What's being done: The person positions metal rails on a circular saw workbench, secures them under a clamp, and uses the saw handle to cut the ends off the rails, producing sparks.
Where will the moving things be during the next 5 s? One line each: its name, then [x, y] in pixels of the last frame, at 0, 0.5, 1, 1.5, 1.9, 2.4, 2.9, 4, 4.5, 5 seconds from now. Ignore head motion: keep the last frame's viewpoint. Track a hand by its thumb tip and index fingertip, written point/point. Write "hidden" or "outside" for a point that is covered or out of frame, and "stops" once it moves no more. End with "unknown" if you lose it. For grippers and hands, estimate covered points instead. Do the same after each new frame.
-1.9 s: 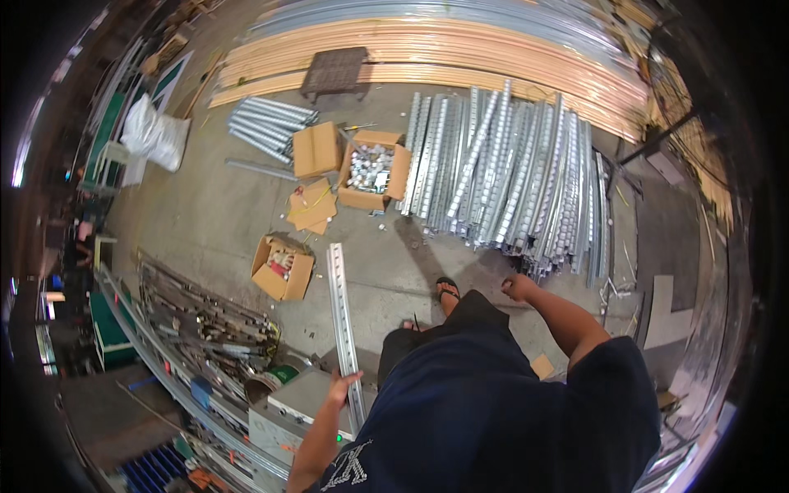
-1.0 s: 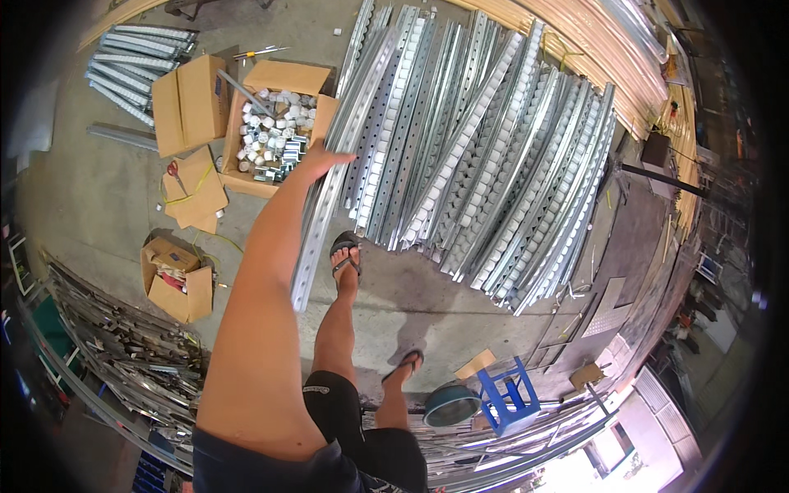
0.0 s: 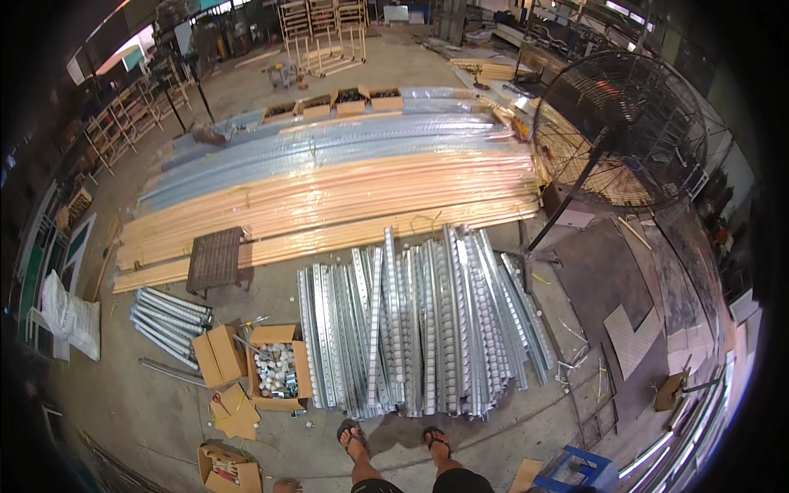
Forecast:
left hand: [298, 479]/[299, 479] outside outside outside outside outside outside outside outside outside
right hand: [503, 467]/[503, 470] [500, 372]/[501, 373] [327, 463]/[324, 459] outside outside unknown

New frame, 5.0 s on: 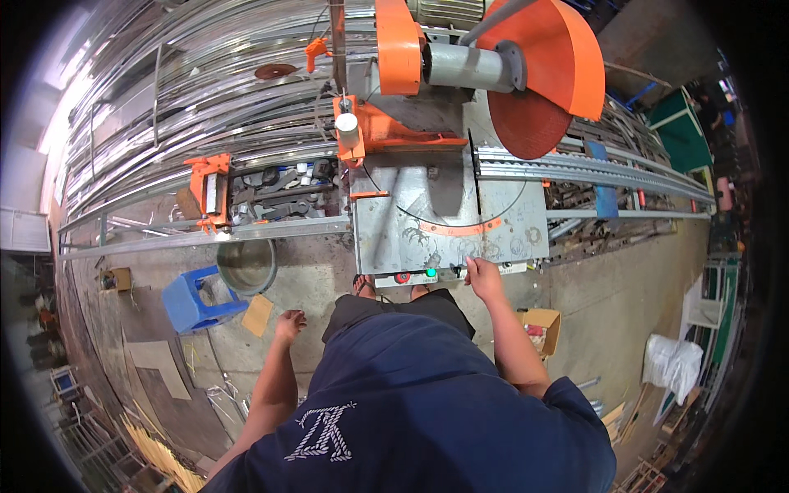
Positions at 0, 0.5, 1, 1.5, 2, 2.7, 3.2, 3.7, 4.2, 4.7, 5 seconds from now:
left hand: [302, 312]/[302, 313] [332, 369]/[333, 370] [352, 378]/[351, 378] [342, 382]/[341, 382] [334, 375]/[333, 373] [485, 379]/[491, 369] [439, 455]/[442, 450] [415, 466]/[418, 463] [418, 467]/[420, 465] [422, 447]/[428, 445] [403, 396]/[406, 393]
right hand: [467, 264]/[470, 271] [440, 183]/[447, 162] [464, 186]/[462, 181] [512, 227]/[511, 223] [529, 199]/[531, 191] [509, 386]/[521, 346] [459, 455]/[470, 426] [434, 476]/[462, 458] [439, 470]/[453, 444] [442, 451]/[451, 424] [432, 408]/[428, 387]

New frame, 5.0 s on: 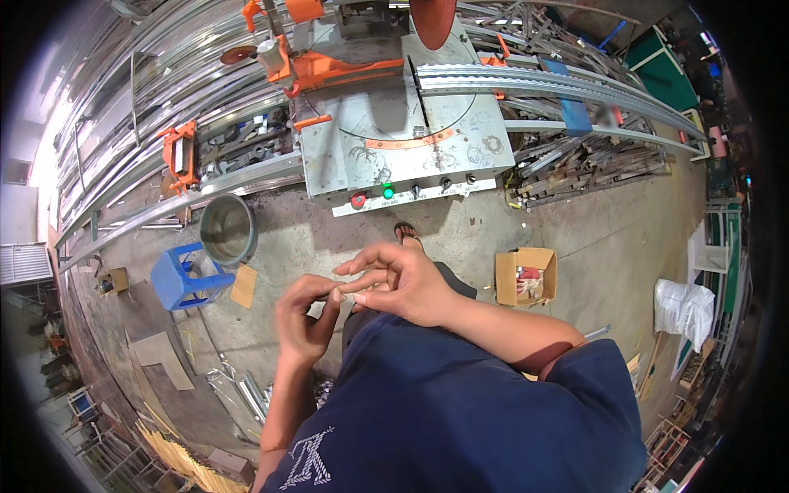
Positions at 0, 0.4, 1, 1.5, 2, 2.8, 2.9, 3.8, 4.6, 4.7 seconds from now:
bundle of long metal roller rails: [557, 84] [557, 84] [557, 84] [557, 84] [557, 84] [531, 81] [526, 81] [524, 80] [515, 83] [515, 82]
left hand: [336, 293]/[338, 288] [359, 274]/[357, 277] [350, 314]/[351, 320] [312, 280]/[313, 283] [310, 288]/[311, 291] [391, 353]/[391, 354] [402, 355]/[401, 358] [408, 228]/[399, 235] [348, 231]/[357, 235] [351, 232]/[360, 236]
right hand: [360, 296]/[353, 269] [396, 223]/[390, 213] [418, 145]/[408, 113] [575, 176]/[578, 178] [496, 231]/[500, 215] [457, 97]/[458, 80] [459, 99]/[457, 80] [467, 107]/[456, 74] [475, 111]/[467, 83] [473, 112]/[465, 83]

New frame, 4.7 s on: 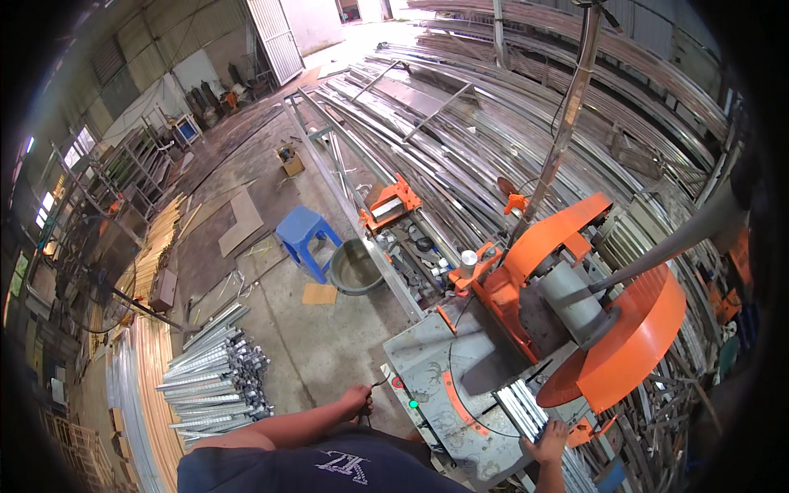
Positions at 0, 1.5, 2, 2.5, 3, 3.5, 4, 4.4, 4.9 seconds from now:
bundle of long metal roller rails: [565, 462] [599, 472] stops
left hand: [373, 384]/[373, 392] [353, 420]/[359, 422] [340, 410]/[346, 409] [338, 398]/[341, 398] [328, 396]/[328, 392] [334, 406]/[340, 405] [342, 417]/[347, 406] [349, 398]/[346, 401] [347, 401]/[343, 403]
right hand: [525, 440]/[553, 420] [386, 417]/[389, 419] [347, 421]/[353, 420] [330, 402]/[335, 410] [359, 442]/[363, 441] [376, 416]/[365, 413] [362, 412]/[356, 408] [376, 426]/[367, 426] [366, 420]/[361, 426]

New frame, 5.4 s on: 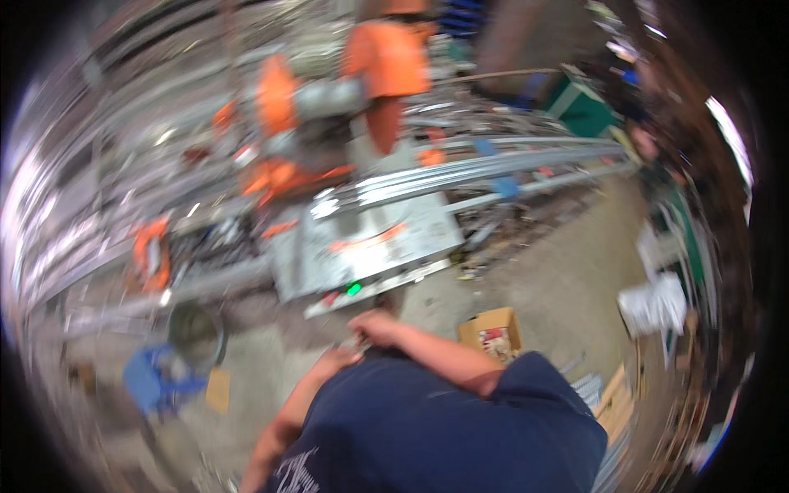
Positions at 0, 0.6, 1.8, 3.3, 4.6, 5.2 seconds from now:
left hand: [357, 355]/[359, 361] [358, 358]/[358, 355] [406, 345]/[405, 336] [449, 345]/[447, 339] [362, 349]/[362, 338] [345, 249]/[345, 243]
right hand: [354, 330]/[357, 332] [367, 360]/[366, 353] [446, 354]/[449, 347] [453, 348]/[453, 343] [394, 357]/[393, 349] [375, 235]/[365, 212]

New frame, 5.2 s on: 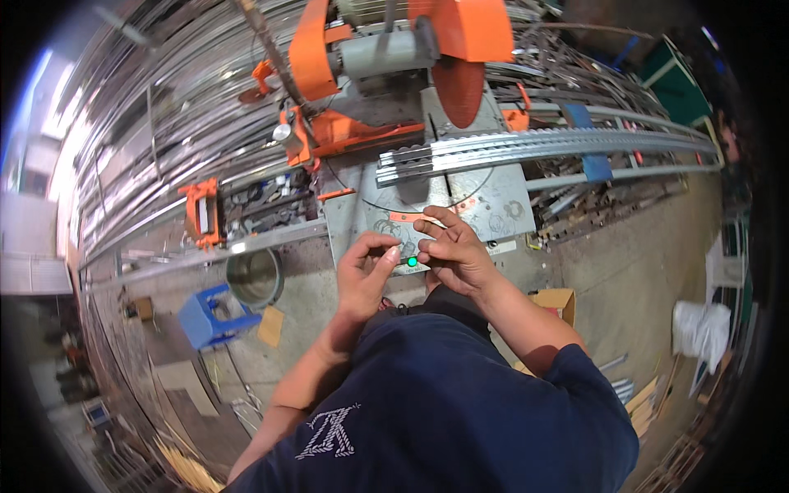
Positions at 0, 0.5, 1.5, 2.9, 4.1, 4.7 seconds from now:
bundle of long metal roller rails: [549, 144] [549, 144] [549, 144] [549, 144] [542, 154] [517, 155]
left hand: [396, 254]/[397, 246] [423, 203]/[425, 192] [462, 179]/[467, 148] [468, 201]/[469, 166] [372, 359]/[365, 360] [351, 346]/[350, 347]
right hand: [431, 249]/[424, 212] [444, 195]/[440, 169] [477, 159]/[464, 133] [487, 177]/[463, 149] [465, 170]/[460, 141] [424, 173]/[420, 143]

